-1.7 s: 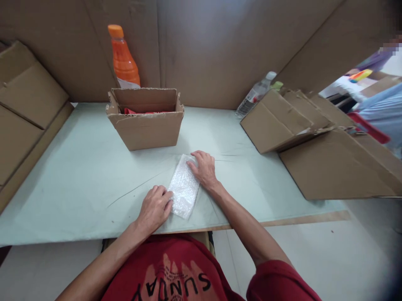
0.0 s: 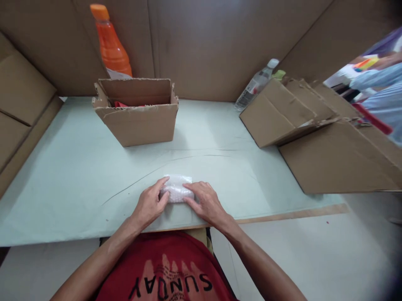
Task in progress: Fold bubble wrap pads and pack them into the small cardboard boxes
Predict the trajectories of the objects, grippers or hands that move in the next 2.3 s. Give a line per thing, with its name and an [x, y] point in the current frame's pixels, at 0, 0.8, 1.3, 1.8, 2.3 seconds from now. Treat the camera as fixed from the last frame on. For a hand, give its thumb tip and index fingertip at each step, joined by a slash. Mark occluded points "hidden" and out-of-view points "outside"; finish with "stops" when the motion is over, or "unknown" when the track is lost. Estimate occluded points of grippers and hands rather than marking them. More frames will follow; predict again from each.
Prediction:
bubble wrap sheet: [177, 189] [179, 194] [168, 76] [151, 114] [156, 109]
left hand: [166, 191]/[169, 178] [170, 193]/[172, 172] [123, 128]/[133, 125] [123, 125]/[131, 120] [114, 133]/[96, 110]
right hand: [185, 197]/[182, 185] [186, 197]/[181, 183] [175, 84]/[177, 77] [162, 118]/[164, 120] [194, 100]/[191, 98]

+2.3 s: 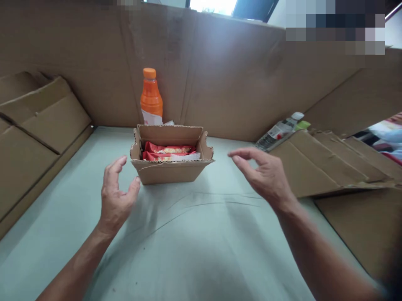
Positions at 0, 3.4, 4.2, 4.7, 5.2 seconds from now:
small cardboard box with white and blue snack bags: [22, 167] [22, 167] [22, 167] outside hidden
left hand: [140, 179]/[128, 157] [239, 279]/[229, 260] [114, 229]/[122, 214] outside unknown
right hand: [230, 157]/[224, 152] outside unknown

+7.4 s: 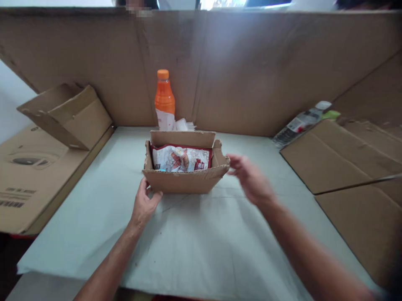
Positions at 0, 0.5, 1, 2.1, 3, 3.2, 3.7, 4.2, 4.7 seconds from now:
small cardboard box with white and blue snack bags: [184, 166] [143, 174] [150, 176] [179, 153] stops
bubble wrap sheet: [182, 125] [182, 125] [199, 137] [220, 165] [196, 240] [191, 238] [194, 270] [204, 232] [197, 242]
left hand: [163, 189]/[155, 175] [136, 202]/[122, 194] [137, 202]/[124, 199] [160, 181]/[147, 171] [189, 244]/[176, 217] [182, 249]/[172, 222] [178, 293]/[184, 277] [190, 232]/[187, 221] [184, 262]/[190, 242]
right hand: [229, 161]/[220, 160] [197, 148]/[194, 147] [205, 140]/[205, 141] [218, 171]/[217, 159] [226, 211]/[220, 200] [216, 247]/[207, 240] [217, 208]/[213, 195] [216, 276]/[212, 254] [214, 269]/[205, 257]

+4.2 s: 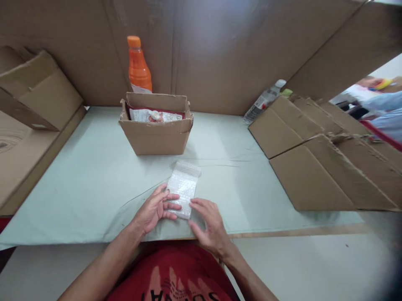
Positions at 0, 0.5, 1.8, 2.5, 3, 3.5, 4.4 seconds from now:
small cardboard box with white and blue snack bags: [156, 126] [156, 126] [156, 126] [161, 124] [160, 122] [159, 125] [232, 144]
bubble wrap sheet: [183, 190] [178, 199] [173, 212] [186, 97] [158, 126] [184, 133] [225, 143]
left hand: [170, 190]/[169, 185] [167, 213]/[172, 200] [173, 212]/[164, 190] [141, 140]/[148, 121] [135, 136]/[125, 109] [146, 140]/[138, 131] [216, 152]/[200, 141]
right hand: [191, 217]/[189, 203] [190, 213]/[184, 207] [181, 219]/[180, 195] [191, 94]/[189, 95] [162, 117]/[159, 117] [182, 139]/[183, 130] [239, 176]/[264, 153]

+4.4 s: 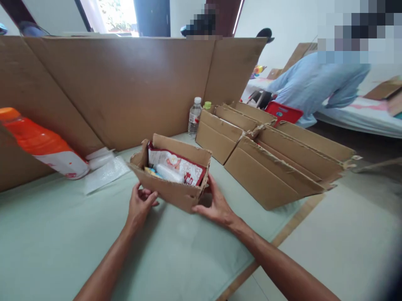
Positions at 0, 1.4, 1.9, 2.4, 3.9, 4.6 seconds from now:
small cardboard box with white and blue snack bags: [173, 174] [202, 145] stops
small cardboard box with red snack bags: outside outside outside outside [61, 259] [36, 231]
bubble wrap sheet: [107, 175] [107, 175] [107, 175] [107, 175] [132, 157] [131, 186]
left hand: [159, 191]/[144, 181] [85, 281]/[94, 268] outside unknown
right hand: [192, 209]/[206, 169] [165, 248]/[155, 239] unknown

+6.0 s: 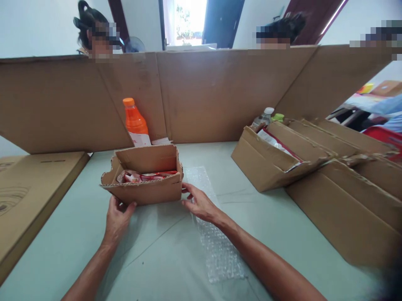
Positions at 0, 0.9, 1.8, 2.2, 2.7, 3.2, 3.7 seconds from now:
bubble wrap sheet: [210, 230] [205, 223] [197, 233] [195, 235] [199, 238] [196, 259] [192, 282]
left hand: [136, 199]/[125, 191] [176, 278]/[198, 257] [192, 284]/[194, 257] [185, 263]/[187, 242] [186, 253]/[186, 235] [186, 259]/[185, 237] [191, 280]/[175, 236]
right hand: [183, 199]/[176, 182] [231, 262]/[220, 259] [210, 276]/[202, 270] [209, 284]/[201, 271] [207, 278]/[200, 260] [206, 283]/[199, 264] outside/[196, 269]

